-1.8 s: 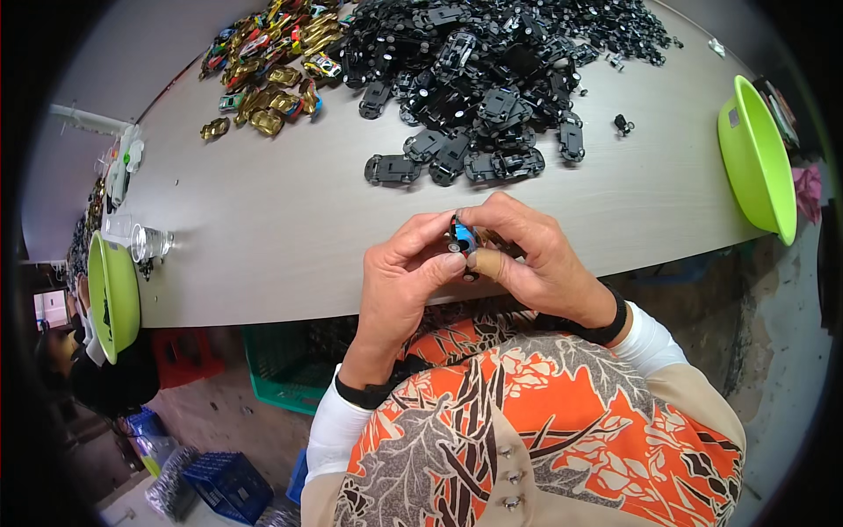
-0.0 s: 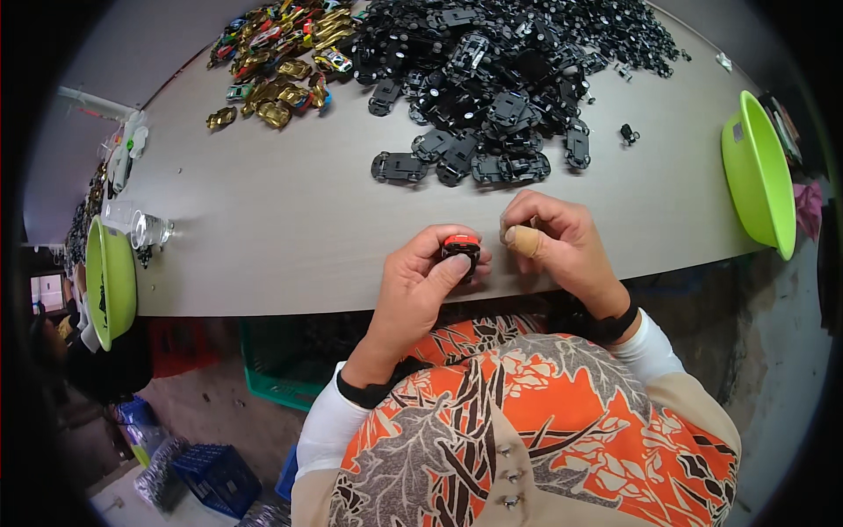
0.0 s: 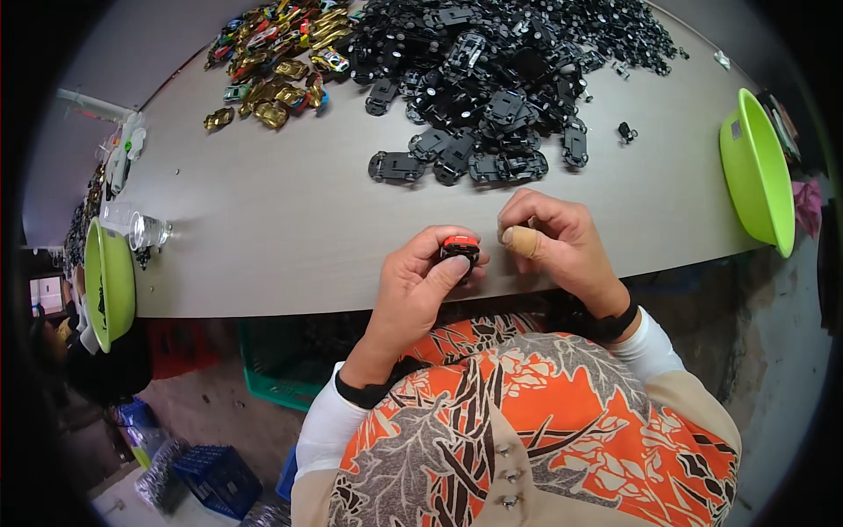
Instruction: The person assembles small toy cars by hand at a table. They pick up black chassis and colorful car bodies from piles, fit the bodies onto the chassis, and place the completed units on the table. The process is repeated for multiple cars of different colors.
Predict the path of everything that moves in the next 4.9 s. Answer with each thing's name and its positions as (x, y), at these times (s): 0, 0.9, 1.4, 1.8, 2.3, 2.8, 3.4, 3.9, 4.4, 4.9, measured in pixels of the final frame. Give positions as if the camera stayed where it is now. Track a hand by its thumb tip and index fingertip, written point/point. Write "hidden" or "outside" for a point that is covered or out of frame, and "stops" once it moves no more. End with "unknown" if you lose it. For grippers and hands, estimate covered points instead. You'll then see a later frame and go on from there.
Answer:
blue and red toy car with black chassis: (460, 253) (433, 311) hidden hidden hidden hidden hidden hidden hidden hidden
black toy car chassis: (395, 167) (395, 167) (395, 167) (400, 180) (291, 230) (304, 233) (362, 236) (420, 203) (424, 211) (404, 220)
gold car body with blue and red paint: (315, 91) (315, 91) (315, 91) (315, 91) (321, 88) (312, 233) (390, 250) (466, 213) (478, 188) (430, 223)
left hand: (462, 256)/(472, 239) (437, 317)/(437, 298) (333, 312)/(329, 302) (386, 196)/(386, 173) (281, 242)/(287, 208) (298, 240)/(305, 207) (372, 231)/(365, 199) (443, 196)/(429, 168) (418, 207)/(425, 169) (402, 228)/(389, 181)
right hand: (508, 236)/(503, 233) (474, 284)/(474, 271) (513, 183)/(507, 172) (487, 193)/(482, 183) (326, 97)/(330, 88) (345, 243)/(350, 235) (415, 291)/(420, 254) (467, 223)/(461, 183) (475, 212)/(470, 162) (435, 249)/(419, 203)

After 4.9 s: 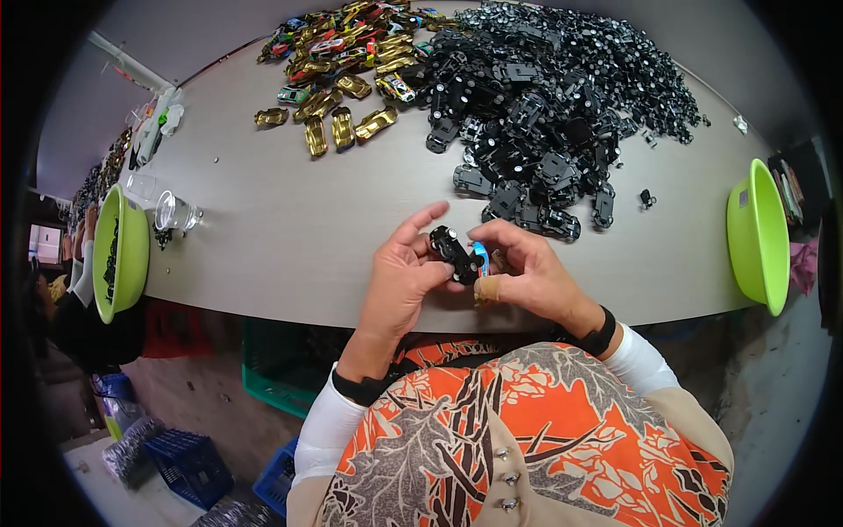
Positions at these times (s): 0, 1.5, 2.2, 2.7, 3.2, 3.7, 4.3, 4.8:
black toy car chassis: (453, 254) (446, 252) (455, 268) (457, 277) (465, 274) (454, 284) (442, 263) (457, 286)
gold car body with blue and red paint: (481, 262) (488, 249) (472, 263) (465, 273) (475, 269) (470, 274) stops
left hand: (450, 262)/(442, 216) (440, 263)/(444, 220) (455, 283)/(456, 238) (457, 288)/(464, 243) (461, 288)/(471, 249) (470, 296)/(470, 281) (439, 256)/(434, 232) (466, 292)/(468, 276)
right hand: (480, 285)/(470, 241) (482, 269)/(486, 224) (475, 283)/(474, 243) (472, 289)/(465, 260) (470, 287)/(473, 262) (479, 282)/(479, 275) stops

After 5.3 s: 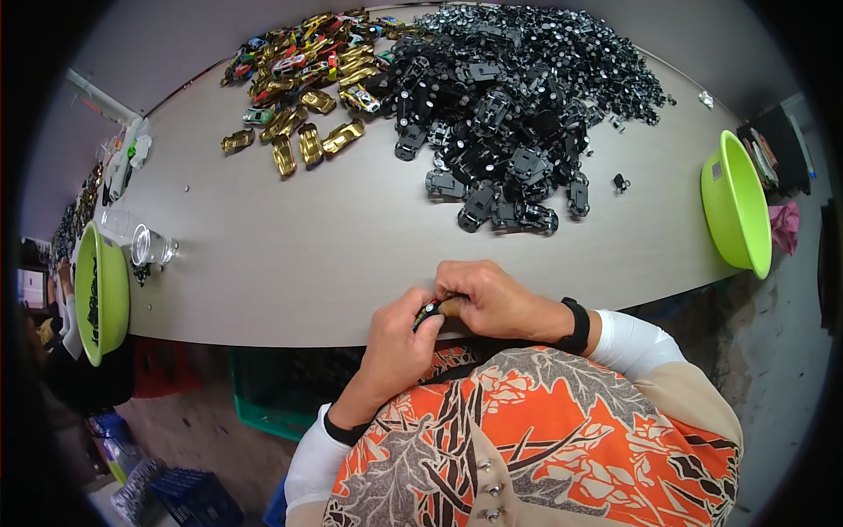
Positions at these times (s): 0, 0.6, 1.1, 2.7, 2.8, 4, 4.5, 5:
black toy car chassis: (477, 206) (477, 206) (477, 206) (428, 259) (427, 259) (406, 256) (420, 264) (424, 260)
gold car body with white and red paint: (342, 137) (342, 137) hidden (437, 294) (436, 295) (452, 246) (463, 249) (467, 250)
left hand: (435, 319)/(433, 304) (318, 314)/(307, 291) (346, 159)/(349, 144) (406, 244)/(432, 239) (404, 244)/(431, 239) (413, 252)/(414, 233) (414, 262)/(419, 232) (416, 263)/(419, 222)
right hand: (443, 309)/(445, 298) (486, 239)/(478, 237) (505, 233)/(505, 224) (446, 271)/(443, 267) (442, 274)/(437, 268) (456, 264)/(460, 245) (466, 269)/(466, 235) (467, 269)/(468, 226)

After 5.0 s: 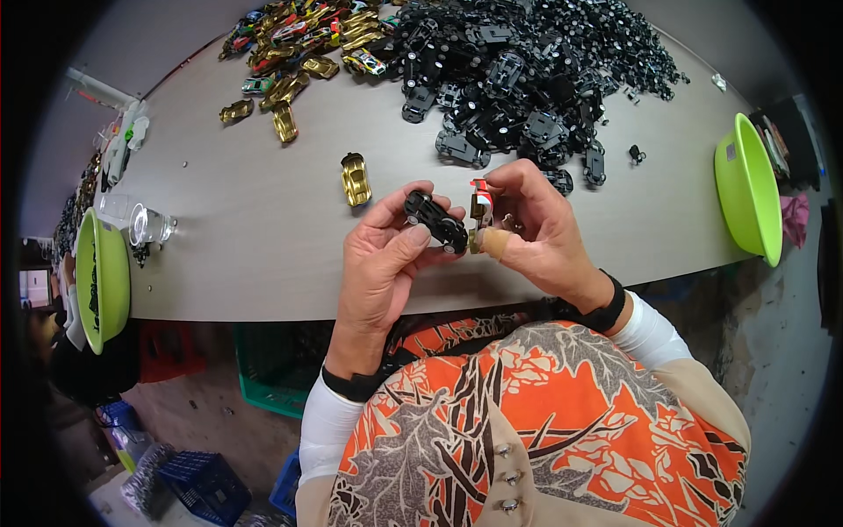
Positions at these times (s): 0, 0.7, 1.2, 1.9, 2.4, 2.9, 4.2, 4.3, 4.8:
black toy car chassis: (436, 221) (450, 230) (461, 240) (458, 256) (450, 256) (430, 244) hidden hidden hidden
gold car body with white and red paint: (481, 212) (461, 227) (468, 230) hidden hidden hidden hidden hidden hidden
black toy car chassis: (461, 150) (461, 150) (461, 150) (461, 150) (461, 150) (461, 150) (449, 148) (440, 144) (334, 254)
left hand: (426, 226)/(429, 184) (451, 244)/(446, 196) (460, 246)/(464, 206) (471, 261)/(470, 252) (460, 255)/(453, 229) (433, 234)/(431, 211) (318, 335)/(305, 315) (329, 278)/(318, 261) (316, 253)/(319, 259)
right hand: (481, 234)/(482, 188) (471, 246)/(454, 209) (473, 241)/(466, 213) (491, 251)/(485, 243) (478, 252)/(477, 248) (483, 239)/(474, 231) (468, 154)/(452, 137) (453, 158)/(438, 139) (363, 174)/(364, 159)

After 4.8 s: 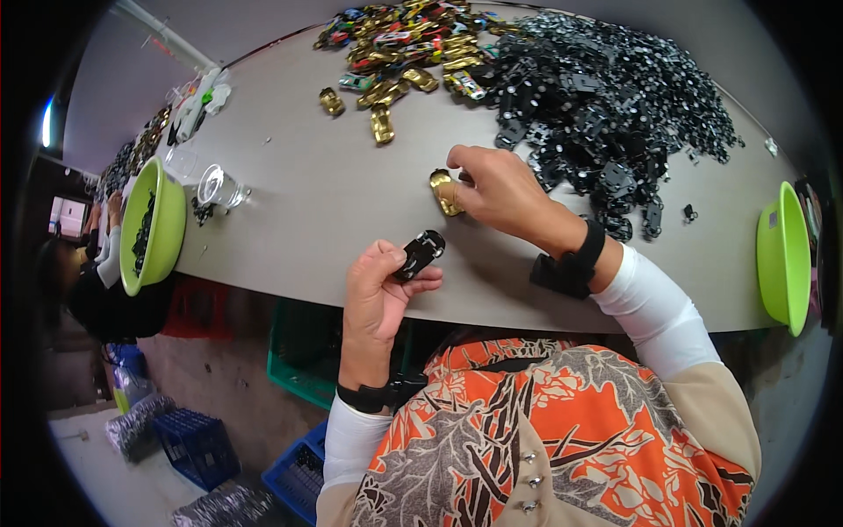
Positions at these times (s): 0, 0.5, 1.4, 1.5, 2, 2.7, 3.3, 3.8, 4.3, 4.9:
gold car body with blue paint and black spoiler: (447, 192) (455, 227) (523, 234) (521, 239) (546, 234) (522, 250) (535, 263) hidden hidden hidden
black toy car chassis: (419, 256) (453, 231) (516, 241) (512, 245) (506, 242) (520, 254) (533, 272) (525, 277) (525, 249) (520, 272)
left hand: (400, 252)/(400, 258) (462, 247)/(443, 246) (515, 252)/(511, 214) (512, 255)/(509, 218) (494, 241)/(497, 210) (515, 268)/(516, 228) (526, 278)/(533, 242) (530, 290)/(526, 274) (519, 258)/(510, 225) (519, 270)/(518, 250)
right hand: (454, 189)/(456, 175) (483, 254)/(476, 228) (527, 252)/(526, 226) (526, 256)/(523, 225) (540, 256)/(543, 208) (530, 269)/(522, 238) (539, 273)/(540, 247) (544, 275)/(540, 261) (546, 269)/(546, 250) (561, 259)/(547, 246)

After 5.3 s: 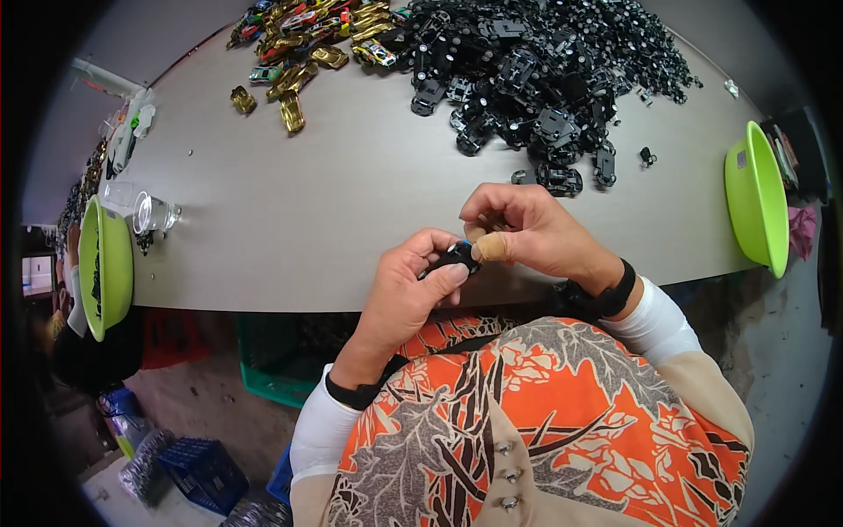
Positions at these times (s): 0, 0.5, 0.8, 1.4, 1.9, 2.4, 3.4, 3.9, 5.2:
black toy car chassis: (450, 261) (426, 273) (344, 338) hidden hidden hidden hidden hidden hidden
black toy car chassis: (543, 180) (543, 180) (535, 171) (516, 150) (507, 160) (438, 153) (461, 142) (469, 203) (454, 203)
gold car body with red and yellow paint: (291, 113) (291, 113) (291, 113) (361, 146) (452, 197) (449, 183) (497, 156) (532, 189) (467, 199)
left hand: (465, 267)/(465, 251) (436, 280)/(433, 270) (355, 341)/(355, 328) (298, 108)/(286, 97) (482, 204)/(468, 171) (412, 145)/(439, 134) (432, 141)/(456, 133) (460, 204)/(448, 163) (465, 220)/(447, 173)
right hand: (475, 249)/(468, 228) (444, 262)/(434, 247) (524, 205)/(517, 184) (524, 160)/(510, 118) (521, 174)/(514, 133) (472, 196)/(481, 151) (467, 173)/(496, 119) (541, 196)/(524, 139) (475, 223)/(479, 194)

